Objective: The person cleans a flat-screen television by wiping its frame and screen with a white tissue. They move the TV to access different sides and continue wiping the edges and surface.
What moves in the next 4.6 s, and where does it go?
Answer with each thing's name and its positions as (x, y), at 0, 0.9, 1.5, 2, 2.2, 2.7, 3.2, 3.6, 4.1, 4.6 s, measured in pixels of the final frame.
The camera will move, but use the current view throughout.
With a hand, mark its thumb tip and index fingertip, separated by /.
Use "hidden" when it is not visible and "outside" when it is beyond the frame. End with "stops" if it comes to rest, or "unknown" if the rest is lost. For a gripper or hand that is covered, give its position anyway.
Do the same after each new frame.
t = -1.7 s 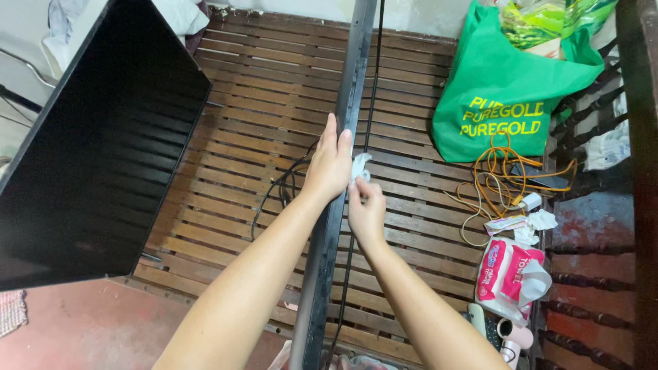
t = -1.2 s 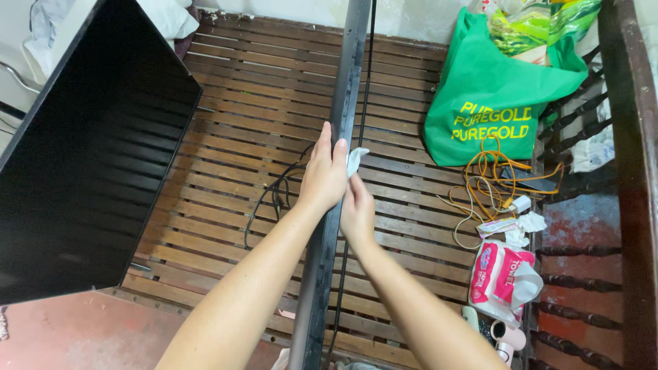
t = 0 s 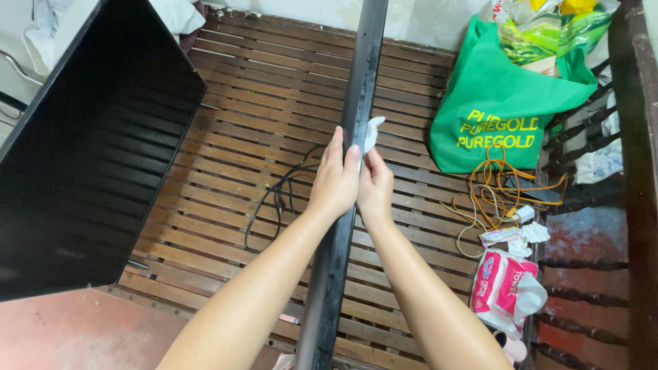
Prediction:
crumpled white tissue: (371, 135) (372, 126) (382, 80) (372, 113) (373, 120) (375, 129) (396, 73) (410, 37) outside outside
left hand: (353, 149)/(335, 129) (355, 136)/(337, 115) (367, 71)/(351, 56) (375, 103)/(358, 45) (375, 107)/(364, 48) (378, 119)/(373, 59) (370, 62)/(371, 64) (391, 16)/(393, 29) outside outside
right hand: (361, 161)/(357, 143) (363, 154)/(363, 133) (373, 109)/(370, 90) (366, 139)/(364, 119) (366, 141)/(367, 122) (366, 148)/(368, 128) (384, 97)/(383, 80) (400, 62)/(403, 38) (416, 21)/outside (414, 22)/(413, 4)

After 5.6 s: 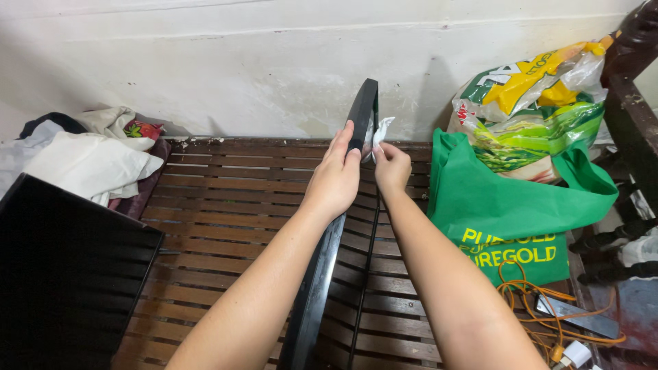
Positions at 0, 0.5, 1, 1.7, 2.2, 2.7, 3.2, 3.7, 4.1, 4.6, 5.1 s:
crumpled white tissue: (380, 135) (372, 174) (366, 181) (361, 278) (344, 369) outside outside outside outside outside outside
left hand: (354, 149)/(347, 120) (354, 153)/(348, 125) (353, 153)/(348, 126) (325, 286)/(317, 246) outside/(288, 353) outside outside outside outside outside outside
right hand: (377, 144)/(380, 139) (367, 191)/(370, 186) (359, 207)/(362, 202) (355, 299)/(358, 291) outside outside outside outside outside outside outside

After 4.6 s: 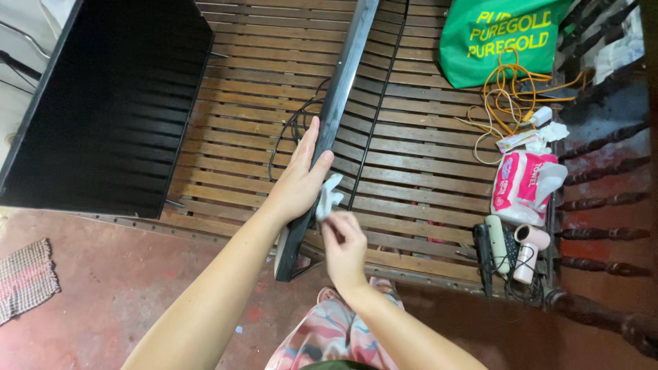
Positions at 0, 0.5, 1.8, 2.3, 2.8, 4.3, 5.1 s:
crumpled white tissue: (329, 196) (312, 255) (345, 195) (348, 198) (344, 224) (354, 116) (351, 165)
left hand: (328, 156)/(314, 120) (304, 210)/(296, 171) (344, 193)/(317, 151) (344, 172)/(319, 140) (344, 149)/(320, 121) (340, 111)/(322, 92) (344, 97)/(318, 67)
right hand: (325, 227)/(327, 219) (312, 277)/(312, 271) (336, 220)/(339, 213) (345, 212)/(343, 203) (336, 242)/(337, 234) (349, 144)/(351, 135) (346, 173)/(349, 172)

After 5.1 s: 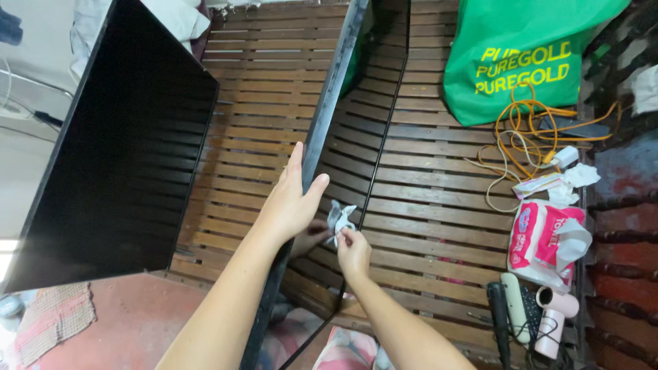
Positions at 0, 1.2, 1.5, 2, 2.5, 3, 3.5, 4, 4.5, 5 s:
crumpled white tissue: (344, 220) (356, 179) (368, 53) (367, 88) (370, 54) (374, 70) (379, 58) (380, 56) (385, 4) outside
left hand: (321, 178)/(295, 144) (342, 82)/(325, 32) (354, 69)/(326, 31) (345, 65)/(321, 34) (348, 54)/(326, 43) outside outside outside outside outside
right hand: (340, 229)/(344, 226) (352, 185)/(356, 180) (360, 82)/(363, 75) (362, 103)/(365, 96) (361, 74)/(364, 70) (367, 75)/(369, 71) (374, 68)/(372, 56) (377, 69)/(375, 57) (388, 20)/(385, 10) (389, 11)/(393, 8)

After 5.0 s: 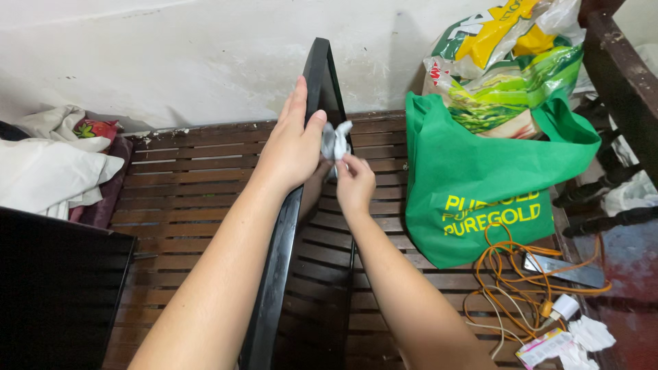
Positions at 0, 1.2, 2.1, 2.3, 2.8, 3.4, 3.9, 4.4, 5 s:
crumpled white tissue: (341, 141) (345, 153) (319, 330) outside outside outside outside outside outside
left hand: (319, 113)/(297, 77) (311, 112)/(290, 75) (296, 348)/(251, 276) outside outside outside outside outside outside
right hand: (339, 164)/(344, 158) (342, 171)/(343, 169) (312, 360)/(315, 348) outside outside outside outside outside outside

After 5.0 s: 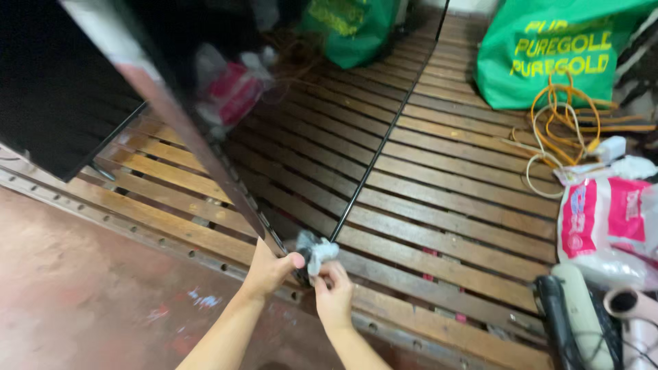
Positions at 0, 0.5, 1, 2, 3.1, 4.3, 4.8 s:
crumpled white tissue: (322, 255) (315, 248) (323, 205) (327, 181) (313, 221) (340, 125) (354, 72)
left hand: (306, 259)/(285, 216) (288, 252)/(271, 195) (304, 249)/(268, 199) (301, 253)/(269, 200) (297, 295)/(311, 271) (341, 162)/(334, 138) (358, 124)/(354, 113)
right hand: (318, 274)/(318, 269) (309, 269)/(307, 266) (314, 231)/(315, 228) (318, 210)/(321, 199) (313, 241)/(311, 226) (345, 236)/(354, 204) (353, 230)/(366, 199)

